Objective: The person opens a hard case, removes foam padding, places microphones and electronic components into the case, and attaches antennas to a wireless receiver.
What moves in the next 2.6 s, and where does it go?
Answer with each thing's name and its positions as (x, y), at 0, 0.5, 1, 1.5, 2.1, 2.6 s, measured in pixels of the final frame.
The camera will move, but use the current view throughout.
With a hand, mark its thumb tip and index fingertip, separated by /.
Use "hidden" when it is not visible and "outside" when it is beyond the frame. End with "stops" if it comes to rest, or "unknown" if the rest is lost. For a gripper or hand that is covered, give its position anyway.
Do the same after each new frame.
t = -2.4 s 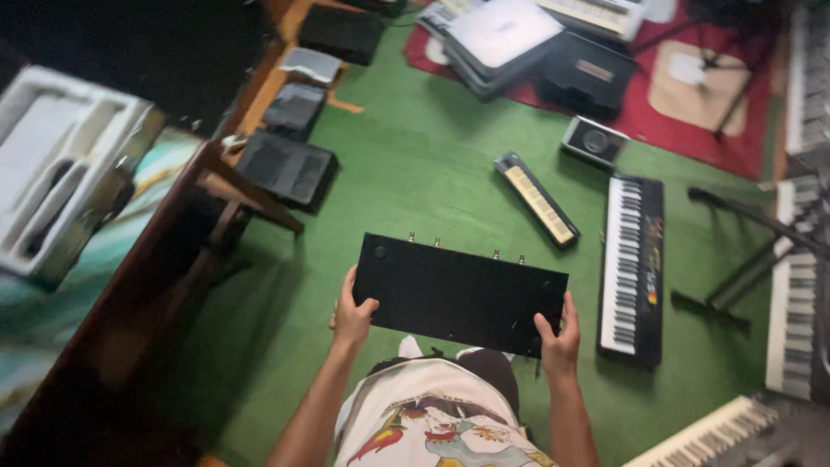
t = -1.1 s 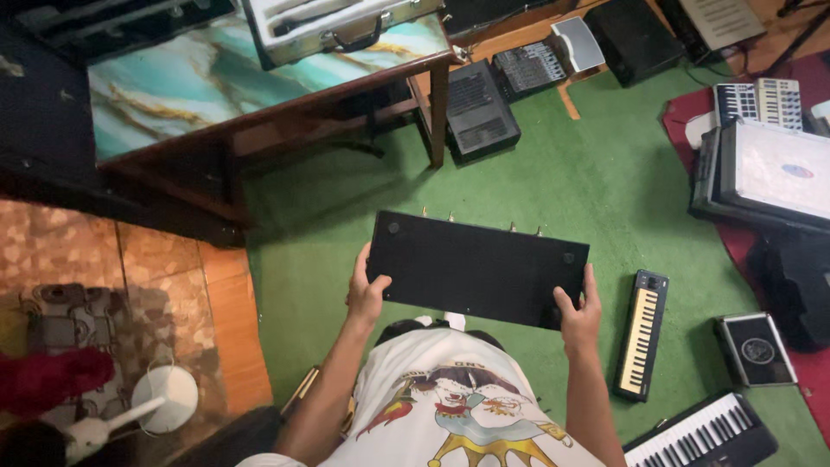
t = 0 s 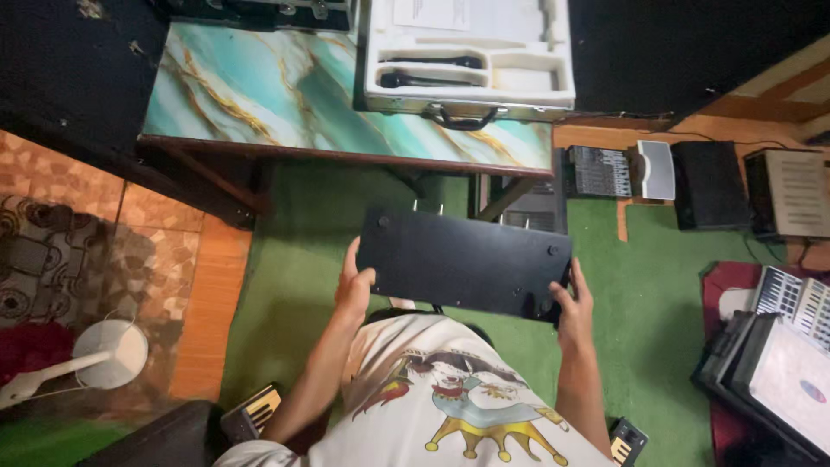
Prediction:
black wireless receiver: (464, 263) (484, 170) (506, 92) (490, 62) (477, 89) (480, 101)
left hand: (372, 274)/(360, 237) (391, 189)/(375, 157) (421, 124)/(399, 95) (404, 84)/(386, 58) (396, 107)/(380, 77) (408, 111)/(378, 84)
right hand: (552, 288)/(571, 261) (572, 190)/(587, 166) (595, 99)/(609, 71) (575, 76)/(589, 52) (560, 105)/(574, 87) (556, 120)/(574, 104)

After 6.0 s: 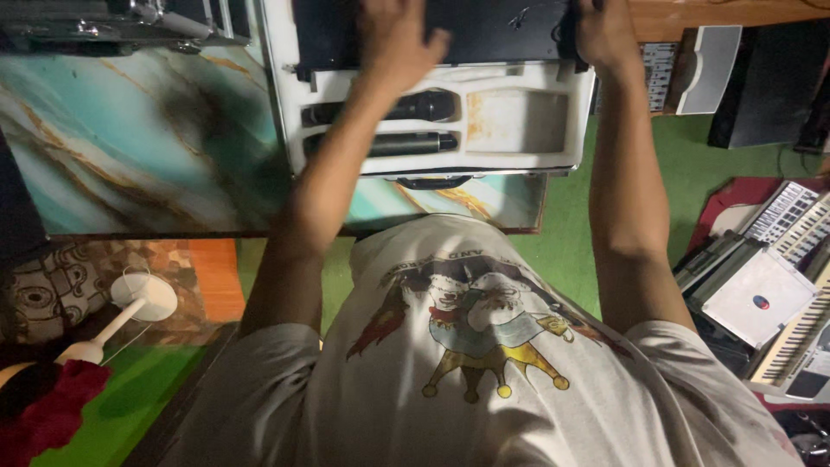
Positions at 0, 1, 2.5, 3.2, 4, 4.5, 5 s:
black wireless receiver: (438, 23) (436, 5) outside outside outside outside outside
left hand: (443, 33)/outside (518, 59)/(551, 0) (529, 102)/(568, 68) outside outside outside outside
right hand: outside (590, 51)/(594, 41) (586, 50)/(587, 47) outside outside outside outside

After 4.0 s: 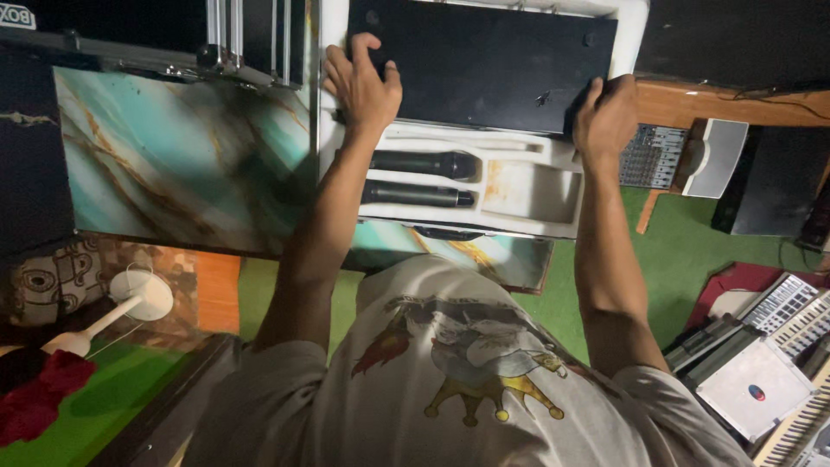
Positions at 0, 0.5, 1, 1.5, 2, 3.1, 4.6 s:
black wireless receiver: (477, 67) (479, 59) (480, 57) (477, 61) (481, 45) (479, 88) hidden
aluminium case with white foam: (469, 119) (469, 119) (469, 119) (469, 119) (475, 95) (483, 155) outside
left hand: (392, 68)/(375, 41) (402, 66)/(383, 31) (405, 62)/(391, 21) (448, 72)/(445, 18) (452, 57)/outside (450, 210)/(444, 162) outside
right hand: (599, 80)/(612, 86) (597, 71)/(608, 79) (596, 70)/(612, 77) (510, 71)/(539, 20) (512, 55)/(542, 4) (477, 221)/(496, 185) outside

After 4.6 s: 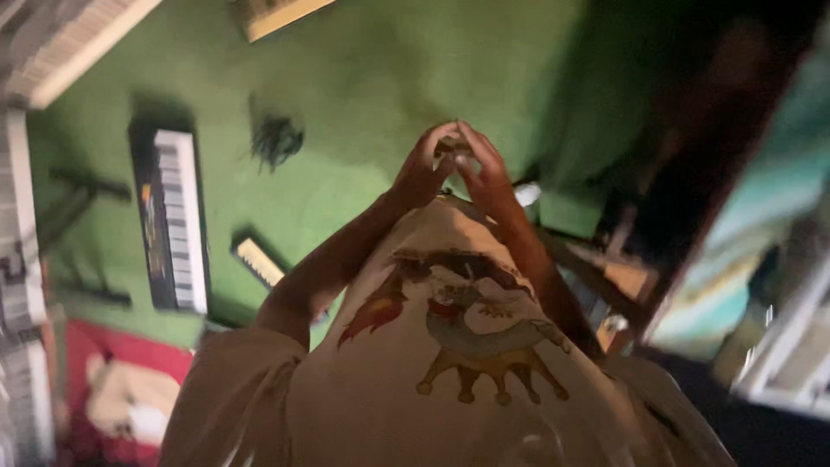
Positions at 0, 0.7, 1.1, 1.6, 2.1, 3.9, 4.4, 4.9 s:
left hand: (456, 155)/(457, 123) (302, 145)/(271, 135) (264, 116)/(242, 116) (232, 144)/(225, 146) (238, 152)/(234, 155) unknown
right hand: (458, 157)/(461, 123) (302, 143)/(274, 127) (262, 109)/(243, 109) (219, 140)/(213, 141) (231, 149)/(226, 150) unknown

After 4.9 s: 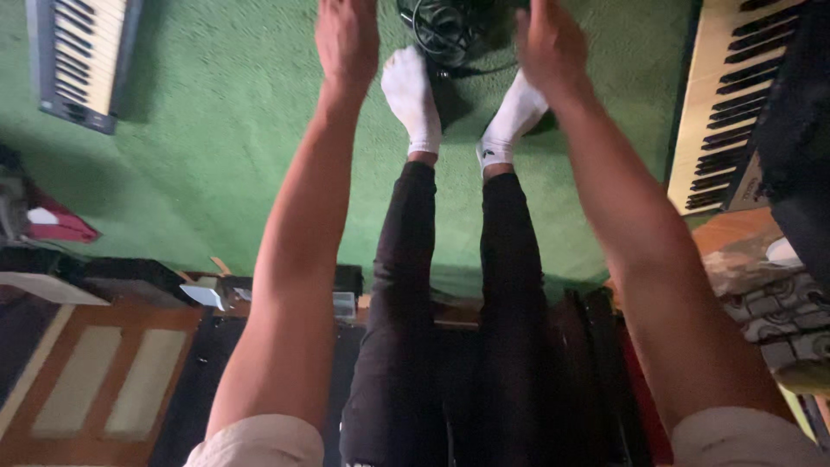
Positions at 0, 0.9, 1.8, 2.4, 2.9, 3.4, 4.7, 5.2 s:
right hand: (522, 15)/outside outside unknown

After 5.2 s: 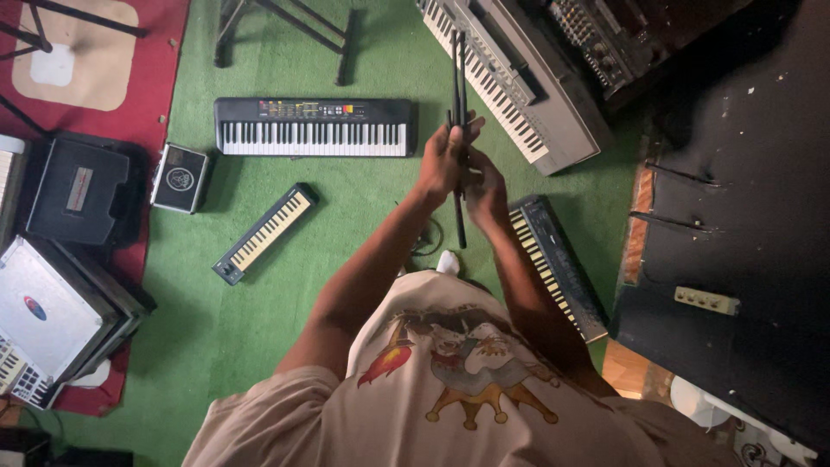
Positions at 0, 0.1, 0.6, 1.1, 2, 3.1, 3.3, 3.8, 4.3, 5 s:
bunch of black antennas: (456, 162) (458, 166) (417, 119) (410, 162) (387, 222) outside outside outside outside outside
black rod antenna: (463, 104) (468, 108) (468, 146) (446, 150) (389, 220) outside outside outside outside outside
left hand: (457, 128)/(469, 116) (458, 131)/(470, 118) (430, 121)/(441, 112) (396, 107)/(411, 100) (359, 184)/(356, 165) outside outside outside outside outside
right hand: (464, 168)/(462, 150) (461, 168)/(458, 159) (465, 180)/(458, 182) (454, 190)/(448, 188) (408, 246)/(401, 249) outside outside outside outside outside

